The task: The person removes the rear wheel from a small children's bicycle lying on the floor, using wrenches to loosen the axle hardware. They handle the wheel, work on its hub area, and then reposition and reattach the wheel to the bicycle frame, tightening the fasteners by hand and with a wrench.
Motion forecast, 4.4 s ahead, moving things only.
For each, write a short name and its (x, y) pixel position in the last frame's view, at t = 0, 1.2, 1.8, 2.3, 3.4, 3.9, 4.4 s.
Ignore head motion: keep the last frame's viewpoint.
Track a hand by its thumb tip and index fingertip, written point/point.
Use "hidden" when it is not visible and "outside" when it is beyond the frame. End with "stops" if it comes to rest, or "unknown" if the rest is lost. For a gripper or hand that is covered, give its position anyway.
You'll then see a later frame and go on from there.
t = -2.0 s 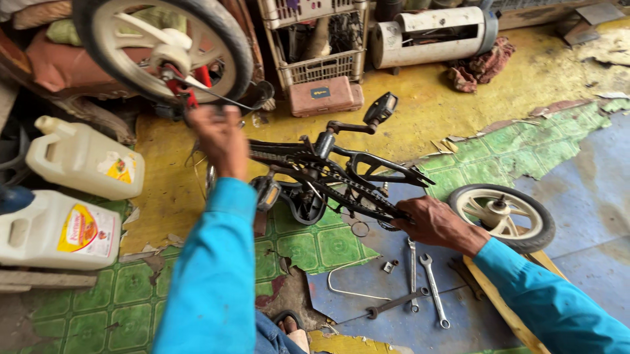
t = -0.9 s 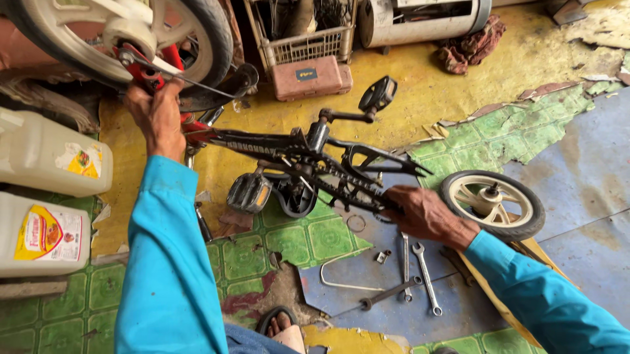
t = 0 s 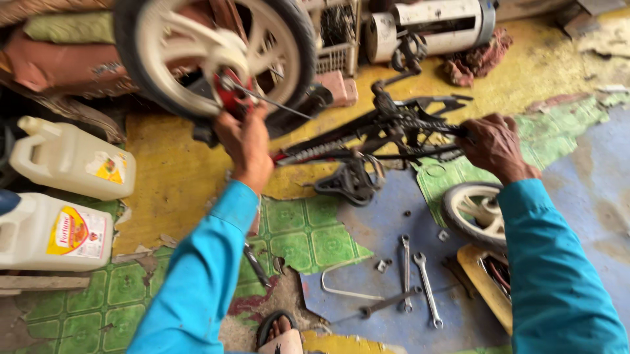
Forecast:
small black and red children's bicycle: (310, 143) (338, 155) (330, 152) (324, 152) (337, 157) (322, 144) (322, 144)
left hand: (263, 103)/(251, 99) (288, 132)/(267, 121) (291, 135)/(273, 126) (287, 137)/(282, 131) (240, 150)/(256, 143) (471, 352)/(475, 325) outside/(489, 341)
right hand: (455, 144)/(463, 136) (467, 176)/(470, 162) (410, 256)/(416, 255) (404, 259)/(410, 257) (524, 259)/(517, 260) (501, 285)/(508, 260) (497, 284)/(501, 267)

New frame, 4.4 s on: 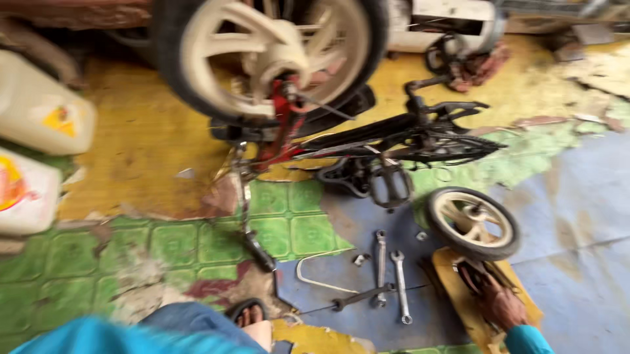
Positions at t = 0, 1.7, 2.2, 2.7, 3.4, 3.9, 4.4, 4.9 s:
small black and red children's bicycle: (330, 140) (330, 140) (330, 140) (354, 135) (340, 142) (352, 127) (349, 102) (354, 92)
left hand: outside (41, 134)/(27, 112) (276, 123)/(268, 98) (284, 105)/(296, 83) (260, 128)/(258, 129) (290, 106)/(286, 116) (289, 110)/(295, 82) (294, 108)/(296, 91)
right hand: (467, 288)/(473, 273) (297, 250)/(292, 231) (350, 296)/(346, 277) (358, 296)/(360, 282) (392, 297)/(394, 285) (414, 301)/(408, 277) (377, 276)/(373, 259) (398, 268)/(396, 253)

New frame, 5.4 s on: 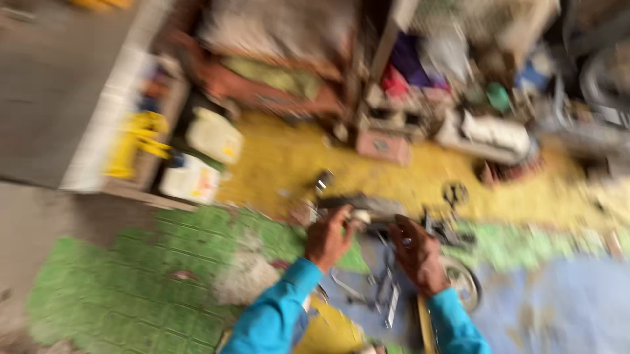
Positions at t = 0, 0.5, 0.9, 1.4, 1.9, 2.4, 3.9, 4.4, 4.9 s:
left hand: (354, 222)/(348, 205) (252, 192)/(240, 162) (183, 215)/(165, 187) (98, 144)/(80, 123) (44, 88)/(27, 79) (75, 73)/(57, 61) stops
right hand: (394, 233)/(395, 224) (299, 183)/(310, 164) (249, 215)/(264, 201) (113, 141)/(127, 126) (74, 96)/(78, 83) (90, 79)/(83, 58) (30, 5)/outside (50, 25)/outside (87, 77)/(106, 72)

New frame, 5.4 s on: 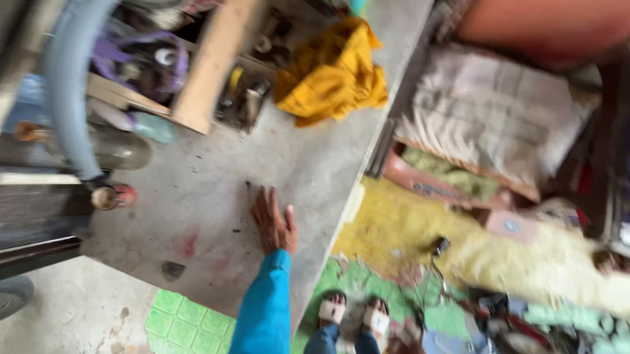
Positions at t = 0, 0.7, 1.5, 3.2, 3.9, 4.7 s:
right hand: (390, 317)/(399, 301) outside outside outside outside outside

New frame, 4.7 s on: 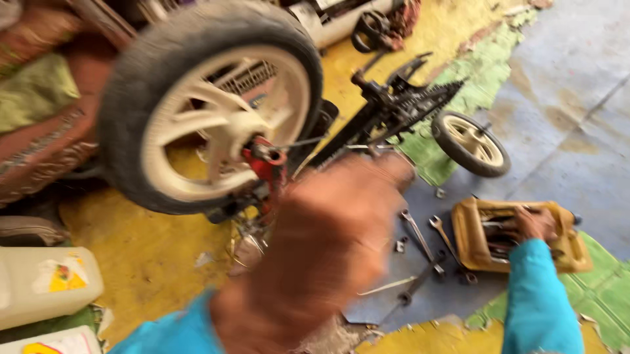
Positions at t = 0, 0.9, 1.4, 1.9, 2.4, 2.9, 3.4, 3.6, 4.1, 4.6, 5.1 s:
yellow plastic tool container: (517, 238) (483, 248) stops
steel combination wrench: hidden (397, 206) (272, 230) (266, 215) (258, 207) (266, 177) (270, 188) (270, 190) (281, 186) (310, 181) (328, 129)
left hand: (392, 206)/(406, 182) (215, 97)/(214, 70) (189, 131)/(200, 115) (181, 147)/(196, 125) (175, 148)/(190, 120) (167, 148)/(184, 120) (177, 149)/(193, 126) (172, 150)/(188, 123) (179, 152)/(185, 130) (177, 148)/(189, 132) (170, 150)/(179, 118)
right hand: (513, 203)/(528, 204) (392, 213)/(391, 201) (287, 182)/(288, 173) (286, 172)/(292, 167) (280, 168)/(268, 173) (269, 171)/(256, 196) (258, 199)/(259, 200) (255, 206)/(263, 201) (270, 196)/(277, 193) (304, 184)/(301, 166) (309, 146)/(324, 120)

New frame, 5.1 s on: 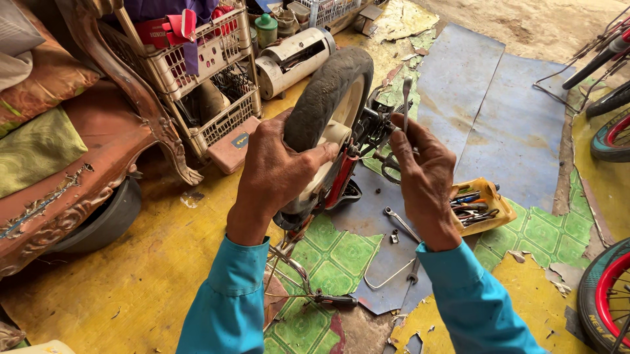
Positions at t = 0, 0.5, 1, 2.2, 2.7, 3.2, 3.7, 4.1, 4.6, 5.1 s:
steel combination wrench: (406, 123) (406, 102) (377, 130) (385, 98) (354, 151) (345, 177) (349, 188) (362, 163) (402, 107) (340, 176)
right hand: (397, 135)/(395, 120) (408, 102)/(397, 94) (384, 114)/(377, 115) (370, 104)/(373, 100) (351, 156)/(349, 143) (346, 223)/(321, 202) (340, 209)/(351, 188) (365, 190)/(367, 183) (411, 108)/(421, 91) (316, 231)/(304, 190)

